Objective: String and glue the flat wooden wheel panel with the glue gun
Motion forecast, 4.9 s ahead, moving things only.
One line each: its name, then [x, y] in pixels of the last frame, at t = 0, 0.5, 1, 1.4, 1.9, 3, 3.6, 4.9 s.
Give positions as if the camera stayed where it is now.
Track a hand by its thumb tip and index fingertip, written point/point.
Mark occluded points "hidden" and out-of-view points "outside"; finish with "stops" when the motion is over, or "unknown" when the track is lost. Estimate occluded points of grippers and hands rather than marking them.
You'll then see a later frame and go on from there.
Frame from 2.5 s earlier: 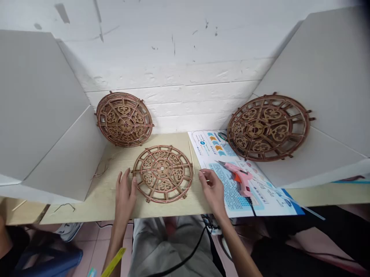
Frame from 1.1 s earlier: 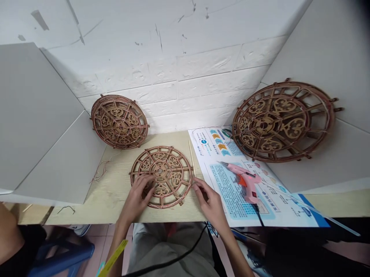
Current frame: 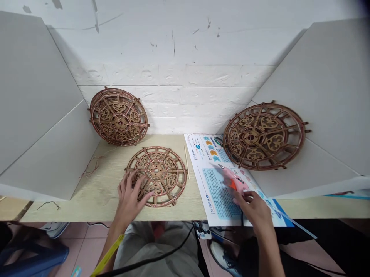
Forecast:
pink hot glue gun: [234, 180] [233, 181] [215, 177] [204, 174] [212, 177] [211, 178] [210, 180] [200, 184]
left hand: [150, 191]/[146, 176] [143, 185]/[140, 173] [149, 188]/[154, 187] [146, 188]/[155, 185] [145, 186]/[153, 183] [149, 187]/[151, 189] [150, 188]/[151, 189] [159, 176]/[158, 172]
right hand: [231, 190]/[241, 196] [235, 191]/[229, 194] [208, 196]/[208, 190] [198, 187]/[198, 184] [212, 187]/[207, 188] [212, 187]/[208, 193] [209, 190]/[206, 193] [196, 190]/[195, 198]

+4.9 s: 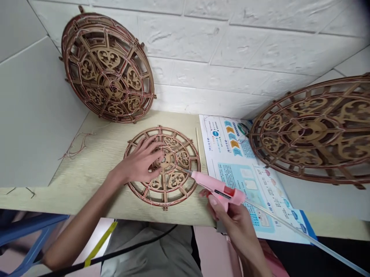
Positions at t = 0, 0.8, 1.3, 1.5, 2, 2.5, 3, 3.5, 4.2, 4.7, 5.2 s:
pink hot glue gun: [219, 189] [199, 184] [197, 181] [195, 178] [195, 175] [193, 171] [191, 170] [192, 172] [192, 173] [213, 176] [201, 175]
left hand: [160, 167]/[160, 161] [159, 165]/[160, 164] [159, 164]/[159, 164] [160, 170]/[159, 165] [164, 174]/[162, 163] [164, 174]/[162, 162] [164, 175]/[161, 163] [164, 174]/[161, 162] [162, 175]/[159, 164] [159, 158]/[159, 159] [165, 160]/[169, 146]
right hand: [210, 196]/[205, 201] [192, 192]/[191, 191] [192, 190]/[197, 201] [190, 187]/[206, 204] [190, 183]/[207, 202] [188, 180]/[211, 193] [188, 176]/[211, 190] [187, 181]/[212, 194] [189, 180]/[209, 194] [209, 185]/[221, 205] [198, 183]/[212, 199]

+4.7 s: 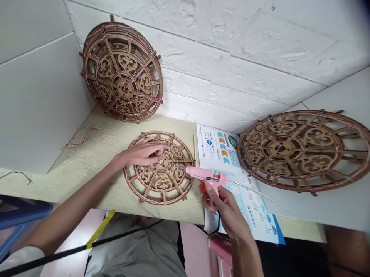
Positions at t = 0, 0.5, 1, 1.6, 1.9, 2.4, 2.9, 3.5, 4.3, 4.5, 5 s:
pink hot glue gun: [208, 177] [198, 175] [195, 173] [194, 172] [193, 171] [193, 171] [193, 170] stops
left hand: [160, 158]/[159, 159] [166, 160]/[169, 147] [168, 179]/[172, 151] [166, 170]/[173, 151] [167, 169]/[173, 151] [166, 167]/[171, 151] [166, 168]/[169, 153] stops
right hand: [205, 184]/[212, 203] [195, 182]/[205, 197] [192, 177]/[202, 194] [191, 176]/[201, 194] [189, 178]/[204, 193] [190, 178]/[208, 191] [190, 177]/[208, 192] [190, 177]/[209, 191] [189, 176]/[210, 188] stops

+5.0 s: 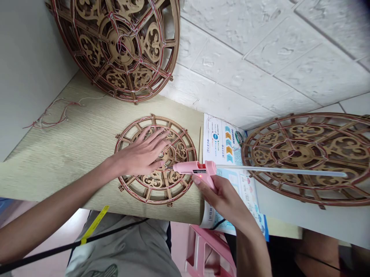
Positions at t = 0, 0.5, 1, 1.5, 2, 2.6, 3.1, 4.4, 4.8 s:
pink hot glue gun: [196, 168] [203, 172] [230, 182] [216, 183] [205, 183] [204, 182] [189, 183] [187, 183] [196, 183]
left hand: [164, 162]/[168, 144] [166, 159]/[172, 140] [161, 160]/[174, 140] [166, 148]/[171, 130] [163, 159]/[163, 154] [152, 173]/[153, 167] [155, 173]/[152, 169] [151, 172]/[151, 171] [152, 172]/[150, 167]
right hand: [192, 177]/[216, 193] [200, 180]/[215, 198] [228, 193]/[229, 217] [213, 191]/[212, 211] [200, 193]/[210, 213] [200, 190]/[206, 211] [186, 193]/[195, 213] [184, 191]/[192, 209] [190, 192]/[193, 209]

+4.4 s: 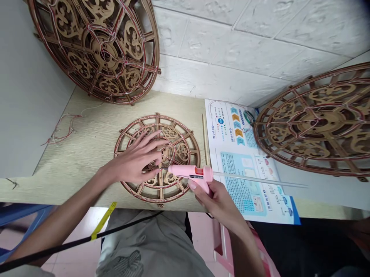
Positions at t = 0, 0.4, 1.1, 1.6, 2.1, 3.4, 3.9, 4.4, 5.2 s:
pink hot glue gun: [192, 173] [201, 172] [218, 172] [215, 172] [214, 172] [193, 176] [193, 176] [192, 175] [189, 176]
right hand: [189, 182]/[202, 198] [196, 182]/[202, 198] [211, 179]/[217, 200] [211, 180]/[215, 200] [211, 179]/[214, 198] [191, 185]/[190, 192] [190, 185]/[194, 197] [189, 184]/[188, 191] [186, 186]/[188, 194]

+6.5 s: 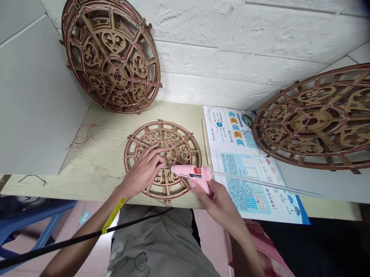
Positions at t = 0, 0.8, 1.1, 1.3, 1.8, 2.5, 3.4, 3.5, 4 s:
right hand: [188, 180]/[190, 188] [187, 180]/[193, 191] [189, 178]/[192, 188] [189, 178]/[191, 188] [186, 178]/[200, 194] [188, 177]/[197, 192] [187, 180]/[201, 196] stops

